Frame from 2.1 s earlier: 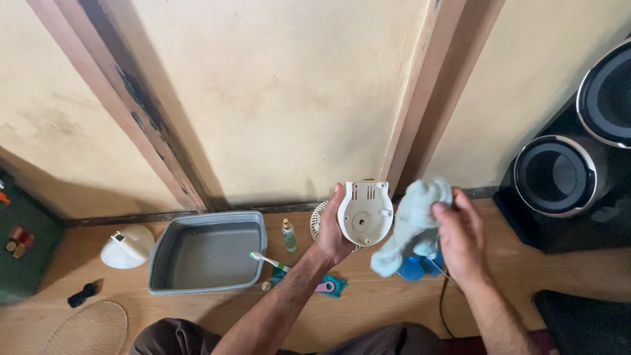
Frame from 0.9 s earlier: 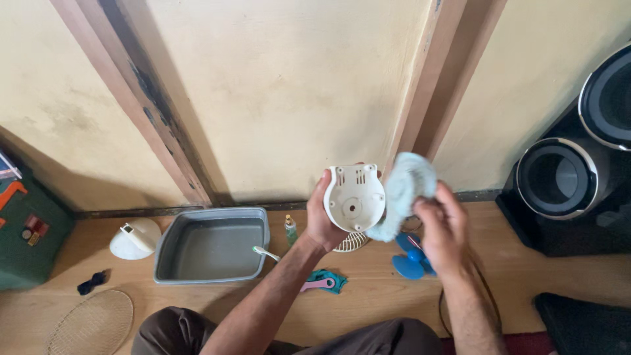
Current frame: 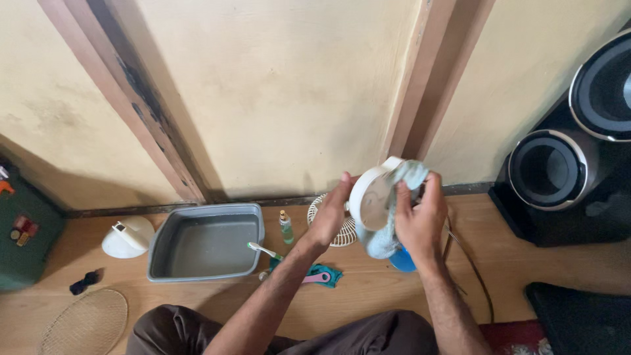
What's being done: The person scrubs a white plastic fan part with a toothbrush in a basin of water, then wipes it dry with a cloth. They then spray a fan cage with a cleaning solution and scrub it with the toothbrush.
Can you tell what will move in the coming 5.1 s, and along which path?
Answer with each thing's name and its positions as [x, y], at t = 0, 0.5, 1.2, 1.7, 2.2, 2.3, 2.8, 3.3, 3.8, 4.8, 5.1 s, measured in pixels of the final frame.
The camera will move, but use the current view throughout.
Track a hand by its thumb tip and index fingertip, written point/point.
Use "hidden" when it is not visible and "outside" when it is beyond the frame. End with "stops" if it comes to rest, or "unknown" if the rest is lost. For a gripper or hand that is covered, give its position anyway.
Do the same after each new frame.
white plastic fan motor cover: [375, 195] [383, 194] [384, 205] [354, 193] [383, 209] [390, 213] [373, 200] [392, 214] [394, 211] [379, 235] [377, 224]
light blue cloth: [397, 202] [409, 192] [398, 263] [412, 238] [397, 238] [408, 255] [379, 181] [410, 255] [420, 207] [412, 269] [400, 206]
left hand: [343, 174]/[367, 179] [377, 214]/[379, 212] [395, 256]/[384, 166] [378, 227]/[350, 159] [390, 232]/[371, 158] [390, 242]/[379, 166] [378, 213]/[357, 144] [392, 246]/[386, 165] [390, 247]/[386, 158] [373, 180]/[378, 209] [360, 178]/[377, 199]
right hand: [400, 182]/[409, 177] [404, 183]/[418, 176] [400, 183]/[396, 182] [415, 182]/[405, 187] [399, 184]/[397, 184] [409, 178]/[400, 187] [382, 189]/[387, 165] [411, 180]/[404, 182] [437, 171]/[425, 159] [389, 190]/[382, 197] [410, 178]/[396, 179]

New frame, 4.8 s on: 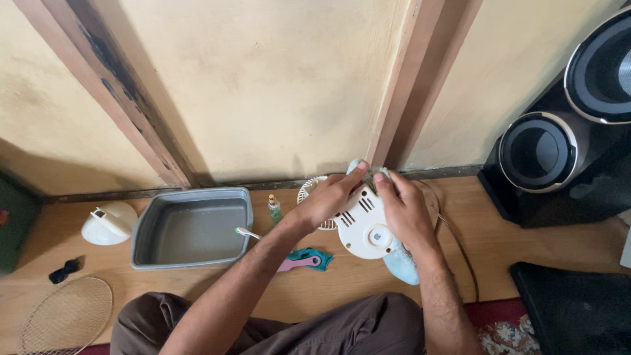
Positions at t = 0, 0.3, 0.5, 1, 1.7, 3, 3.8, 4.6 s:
white plastic fan motor cover: [367, 223] [365, 212] [354, 193] [357, 189] [359, 184] [357, 180] [357, 172] [345, 171]
light blue cloth: [400, 256] [389, 192] [400, 209] [334, 159] [342, 161] [369, 156] [375, 160] [326, 168]
left hand: [361, 167]/[366, 196] [348, 164]/[365, 185] [319, 154]/[345, 167] [315, 161]/[339, 164] [349, 165]/[367, 170] [370, 199]/[369, 202] [386, 207]/[378, 207] [326, 177]/[336, 162]
right hand: [377, 176]/[371, 183] [399, 163]/[384, 164] [437, 161]/[416, 158] [336, 192]/[342, 161] [374, 175]/[359, 166] [383, 177]/[359, 174] [394, 164]/[375, 161] [342, 187]/[347, 161]

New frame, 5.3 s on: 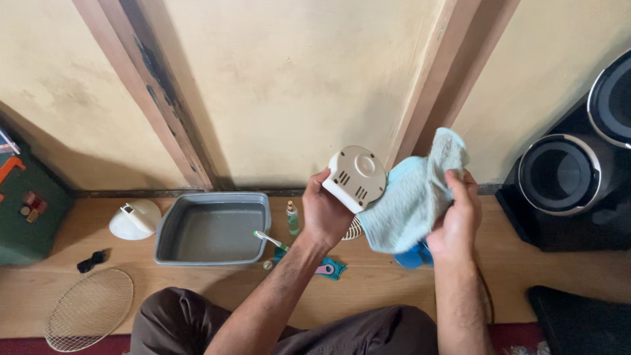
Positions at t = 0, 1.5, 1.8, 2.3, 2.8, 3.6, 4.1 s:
white plastic fan motor cover: [356, 177] [385, 218] [376, 194] [343, 170] [349, 180] [349, 205] [354, 194]
light blue cloth: [414, 195] [405, 205] [395, 213] [380, 184] [396, 178] [373, 184] [380, 180]
left hand: [326, 170]/[353, 158] [385, 191]/[384, 195] [359, 165]/[370, 177] [315, 147]/[331, 158] [310, 165]/[345, 164] [320, 167]/[354, 178] [320, 164]/[357, 172]
right hand: [449, 169]/[453, 154] [411, 174]/[397, 181] [408, 191]/[401, 180] [368, 203]/[374, 181] [388, 191]/[407, 163] [378, 200]/[364, 185] [397, 184]/[400, 156]

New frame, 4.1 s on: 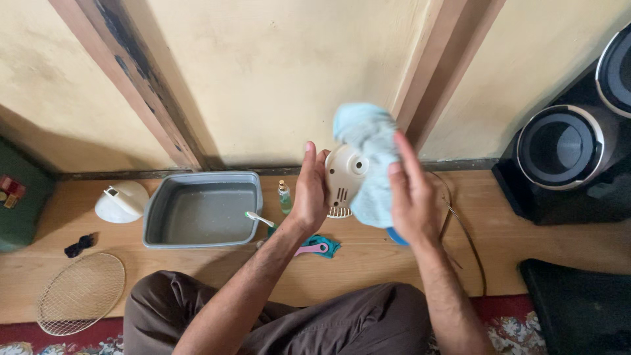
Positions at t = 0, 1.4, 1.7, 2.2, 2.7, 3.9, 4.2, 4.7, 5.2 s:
white plastic fan motor cover: [345, 177] [356, 192] [349, 178] [346, 157] [366, 146] [381, 169] [362, 194] [365, 219] [352, 166]
light blue cloth: [373, 163] [375, 194] [364, 198] [355, 194] [370, 190] [341, 143] [354, 147] [354, 171] [309, 145]
left hand: [309, 146]/[349, 153] [312, 167]/[358, 176] [287, 160]/[338, 160] [284, 160]/[326, 145] [369, 187]/[371, 175] [351, 157]/[341, 135] [333, 140]/[356, 139] [371, 170]/[367, 166] [300, 135]/[302, 131]
right hand: [390, 166]/[393, 137] [390, 151]/[382, 159] [382, 162]/[383, 153] [363, 170]/[387, 149] [383, 165]/[401, 148] [404, 158]/[394, 158] [375, 170]/[362, 169] [402, 157]/[362, 188] [361, 174]/[383, 145]

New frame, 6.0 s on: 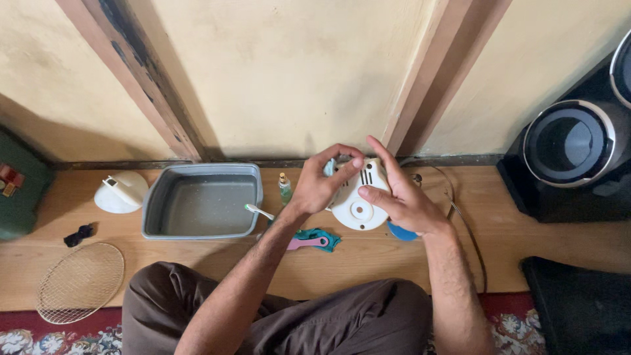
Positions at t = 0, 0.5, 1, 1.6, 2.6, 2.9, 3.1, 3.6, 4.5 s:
white plastic fan motor cover: [360, 198] [368, 179] [353, 175] [356, 188] [383, 190] [388, 160] [390, 163] [407, 152] [406, 158]
light blue cloth: [331, 168] [329, 165] [328, 147] [326, 194] [381, 134] [355, 149] [352, 154] [367, 146] [348, 150]
left hand: [361, 163]/[360, 158] [358, 160]/[355, 154] [305, 135]/[328, 129] [326, 147]/[343, 174] [368, 194]/[373, 171] [376, 194]/[373, 176] [381, 192]/[381, 178] [390, 200]/[397, 166] [360, 162]/[360, 136]
right hand: [362, 191]/[369, 141] [376, 176]/[392, 133] [369, 171]/[375, 142] [376, 167]/[362, 154] [394, 157]/[384, 147] [397, 158]/[397, 144] [400, 159]/[402, 143] [415, 158]/[423, 135] [441, 154]/[431, 131]

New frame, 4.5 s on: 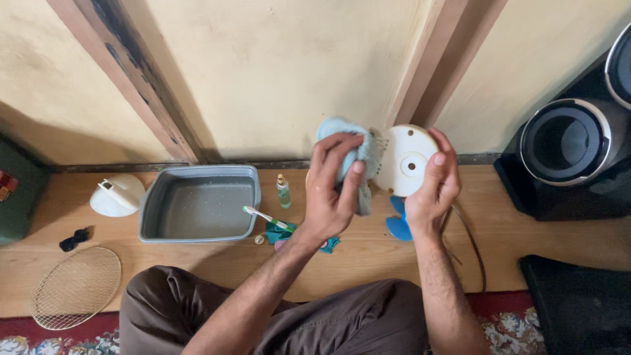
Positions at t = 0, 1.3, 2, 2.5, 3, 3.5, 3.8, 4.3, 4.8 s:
white plastic fan motor cover: [405, 161] [382, 155] [408, 172] [399, 174] [404, 177] [399, 177] [402, 170] [396, 170] [409, 164]
light blue cloth: [348, 153] [362, 187] [384, 165] [369, 164] [379, 162] [369, 163] [357, 177] [371, 163] [384, 195]
left hand: [360, 165]/[360, 140] [373, 164]/[367, 159] [393, 197]/[409, 163] [379, 182]/[379, 149] [381, 189]/[398, 152] [376, 192]/[382, 153] [363, 209]/[375, 182] [364, 193]/[380, 162] [389, 194]/[395, 169]
right hand: [440, 156]/[429, 134] [384, 165]/[393, 134] [435, 165]/[393, 134] [422, 167]/[387, 137] [426, 168]/[395, 141] [421, 169]/[390, 143] [439, 163]/[402, 133] [409, 173]/[399, 132] [432, 169]/[418, 125]

